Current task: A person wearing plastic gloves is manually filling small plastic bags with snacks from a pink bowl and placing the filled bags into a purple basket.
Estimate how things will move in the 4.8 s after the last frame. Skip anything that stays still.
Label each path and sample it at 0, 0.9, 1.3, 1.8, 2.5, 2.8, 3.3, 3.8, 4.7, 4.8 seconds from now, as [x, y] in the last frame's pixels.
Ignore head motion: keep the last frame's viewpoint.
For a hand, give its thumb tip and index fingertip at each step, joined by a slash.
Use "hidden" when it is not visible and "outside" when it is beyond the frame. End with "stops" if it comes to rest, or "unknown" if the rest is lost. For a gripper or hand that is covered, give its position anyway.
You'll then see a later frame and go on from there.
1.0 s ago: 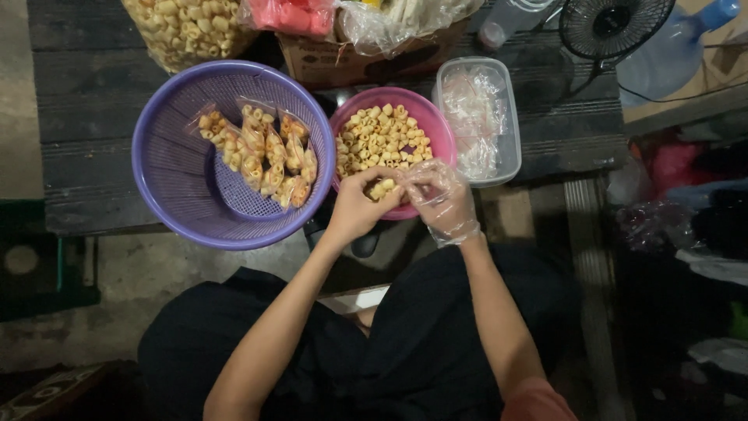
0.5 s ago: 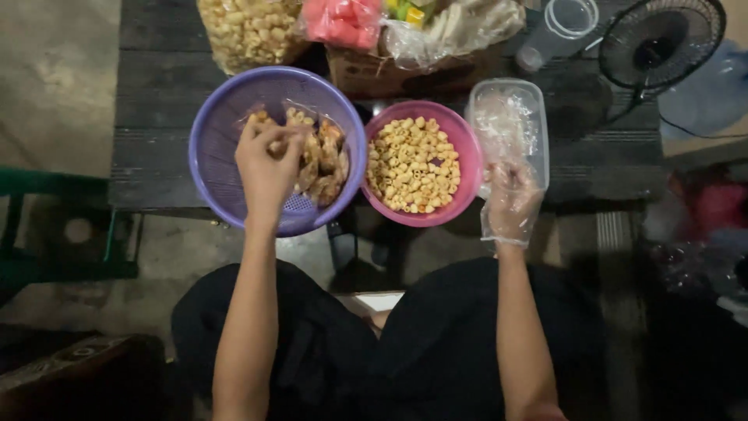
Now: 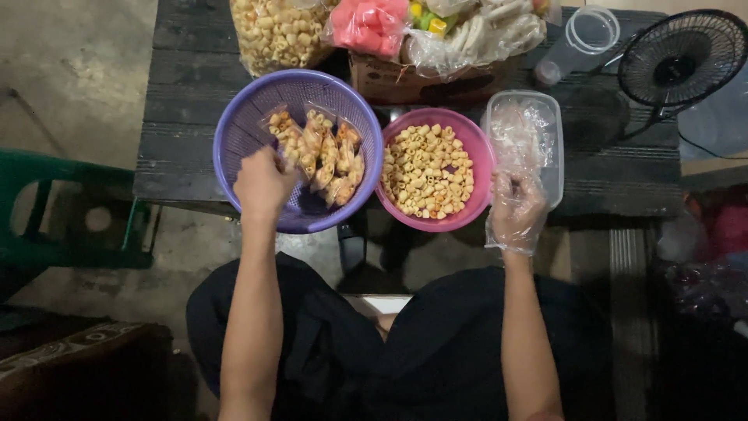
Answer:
small filled snack bag: [289, 173] [319, 202] [333, 194] stops
small empty clear plastic bag: hidden hidden hidden hidden hidden [523, 158] [535, 155] [450, 175] [434, 185] [433, 186]
left hand: [293, 175]/[282, 173] [329, 204]/[316, 205] [447, 208]/[444, 203] [441, 209]/[439, 206] [441, 208]/[441, 206] [440, 206]/[440, 204] [443, 204]/[444, 202] [451, 199]/[449, 169] [419, 171]/[431, 165] [420, 171]/[434, 164]
right hand: [502, 173]/[494, 178] [499, 170]/[499, 171] [510, 176]/[516, 172] [502, 171]/[506, 184] [500, 161]/[525, 172] [525, 163]/[531, 167] [556, 157]/[556, 162] [456, 177]/[453, 179] [534, 168]/[542, 170] [515, 167]/[534, 163]

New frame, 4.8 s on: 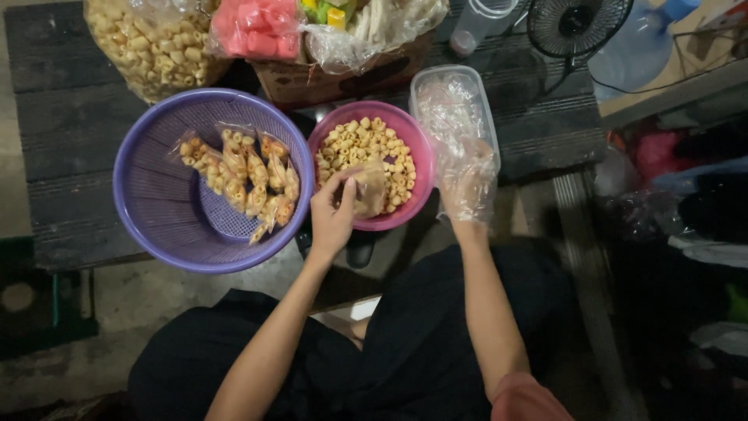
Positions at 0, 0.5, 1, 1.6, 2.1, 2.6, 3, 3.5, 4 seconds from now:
small empty clear plastic bag: [367, 188] [369, 193] [373, 194] [375, 196] [371, 205] [376, 198] [376, 198] [382, 197] [383, 174]
left hand: [350, 175]/[363, 165] [355, 176]/[368, 173] [359, 178]/[372, 180] [358, 179]/[372, 192] [360, 185]/[383, 188] [362, 180]/[388, 181] [361, 177]/[389, 182] [372, 184]/[390, 203] [370, 185]/[375, 190]
right hand: [445, 150]/[462, 141] [416, 160]/[423, 151] [410, 157]/[419, 143] [367, 190]/[370, 179] [379, 191]/[380, 181] [376, 189]/[377, 179] [371, 190]/[376, 181] [369, 193]/[377, 190] [405, 169]/[404, 164]

